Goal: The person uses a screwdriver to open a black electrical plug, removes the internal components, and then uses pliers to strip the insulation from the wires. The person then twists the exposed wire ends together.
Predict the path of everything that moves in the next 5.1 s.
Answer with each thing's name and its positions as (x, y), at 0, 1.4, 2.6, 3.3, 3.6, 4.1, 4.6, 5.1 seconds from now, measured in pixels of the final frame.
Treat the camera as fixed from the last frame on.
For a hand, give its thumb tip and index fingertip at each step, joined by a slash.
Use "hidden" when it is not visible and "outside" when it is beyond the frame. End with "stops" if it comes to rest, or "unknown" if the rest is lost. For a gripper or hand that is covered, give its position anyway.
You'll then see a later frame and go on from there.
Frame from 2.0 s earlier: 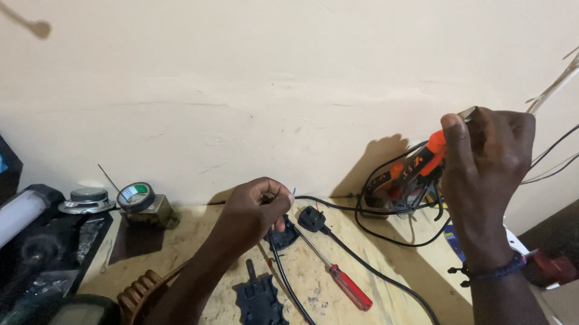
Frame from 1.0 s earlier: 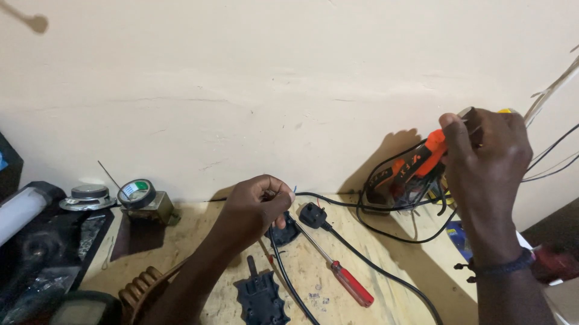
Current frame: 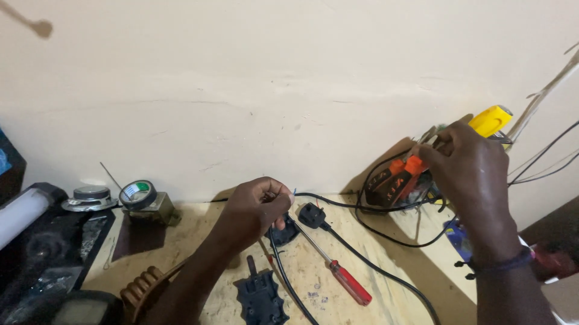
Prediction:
black power cable with exposed wires: (274, 248) (272, 241) (273, 245) (271, 259) (262, 267) stops
small dark wire cutter: hidden (324, 198) (303, 198) (300, 212) stops
left hand: (290, 197)/(293, 204) (286, 196)/(287, 201) (292, 199)/(297, 207) (292, 210)/(296, 216) (289, 209)/(296, 211) (296, 208)/(300, 209) (285, 207)/(293, 206) (290, 205)/(294, 211)
right hand: (422, 148)/(442, 149) (332, 189)/(312, 205) (323, 216)/(315, 208) (302, 218)/(311, 215) (310, 221)/(310, 218) (304, 209)/(309, 208) (306, 213)/(309, 203) (320, 217)/(310, 212)

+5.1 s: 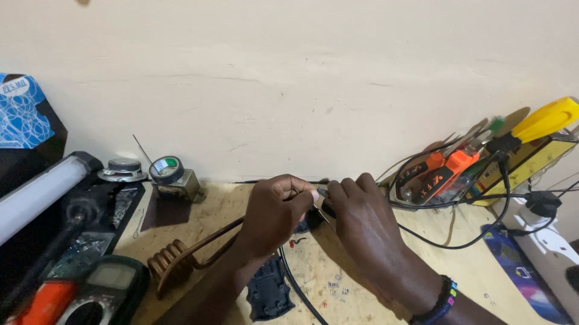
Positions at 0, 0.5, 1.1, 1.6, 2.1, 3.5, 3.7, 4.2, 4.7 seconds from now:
black power cable with exposed wires: (282, 253) (283, 257) (285, 258) (287, 258) (291, 255) (287, 258) (290, 261) (296, 262) (295, 250)
right hand: (343, 208)/(334, 203) (318, 211)/(328, 214) (317, 202)/(325, 210) (319, 204)/(324, 214) (327, 197)/(331, 195) (328, 210)/(328, 214) (325, 214)/(327, 217) (326, 202)/(338, 220) (346, 203)/(334, 203)

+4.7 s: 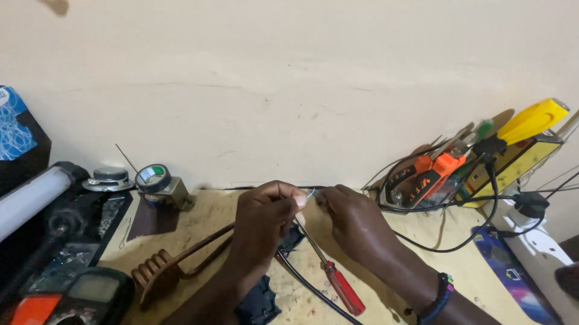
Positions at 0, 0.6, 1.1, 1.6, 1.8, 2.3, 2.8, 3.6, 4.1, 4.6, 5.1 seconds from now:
black power cable with exposed wires: (281, 256) (281, 256) (284, 261) (287, 265) (286, 265) (286, 266) (286, 267) (288, 269) (316, 275) (301, 258) (301, 254)
small dark wire cutter: (319, 196) (314, 196) (314, 196) (315, 195) (314, 194) (314, 194) (316, 194) (318, 193) (356, 159) (325, 195) (321, 192)
left hand: (302, 200)/(306, 207) (299, 200)/(304, 204) (304, 200)/(311, 200) (299, 202)/(308, 206) (300, 202)/(308, 204) (303, 200)/(307, 211) (304, 200)/(305, 214) (308, 201)/(309, 216) (332, 231)/(328, 236) (314, 205)/(316, 207) (311, 200)/(314, 203)
right hand: (334, 207)/(322, 207) (321, 209)/(309, 197) (309, 207)/(323, 218) (309, 198)/(318, 224) (309, 200)/(318, 225) (304, 204)/(322, 230) (306, 203)/(321, 229) (311, 203)/(322, 230) (335, 174)/(352, 195) (344, 206)/(329, 212) (337, 202)/(320, 189)

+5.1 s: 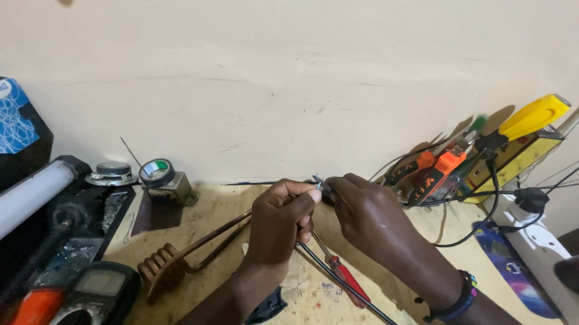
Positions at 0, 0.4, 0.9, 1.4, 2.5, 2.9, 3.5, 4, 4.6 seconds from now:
black power cable with exposed wires: (306, 248) (313, 242) (313, 238) (310, 238) (299, 247) (296, 246) (295, 247) (292, 247) (288, 251)
small dark wire cutter: (325, 187) (336, 176) (362, 168) (372, 187) (381, 182) (357, 187) (325, 188) (320, 189) (315, 192)
left hand: (316, 194)/(319, 197) (307, 202)/(324, 186) (314, 198)/(317, 179) (318, 193)/(313, 175) (319, 200)/(330, 192) (304, 191)/(317, 185) (314, 194)/(321, 193) (313, 195)/(317, 193) (310, 198)/(312, 201)
right hand: (341, 197)/(324, 184) (353, 192)/(340, 195) (339, 179)/(331, 185) (349, 189)/(339, 186) (337, 181)/(336, 191) (347, 188)/(342, 176) (348, 201)/(324, 171) (358, 214)/(324, 179) (349, 212)/(330, 204)

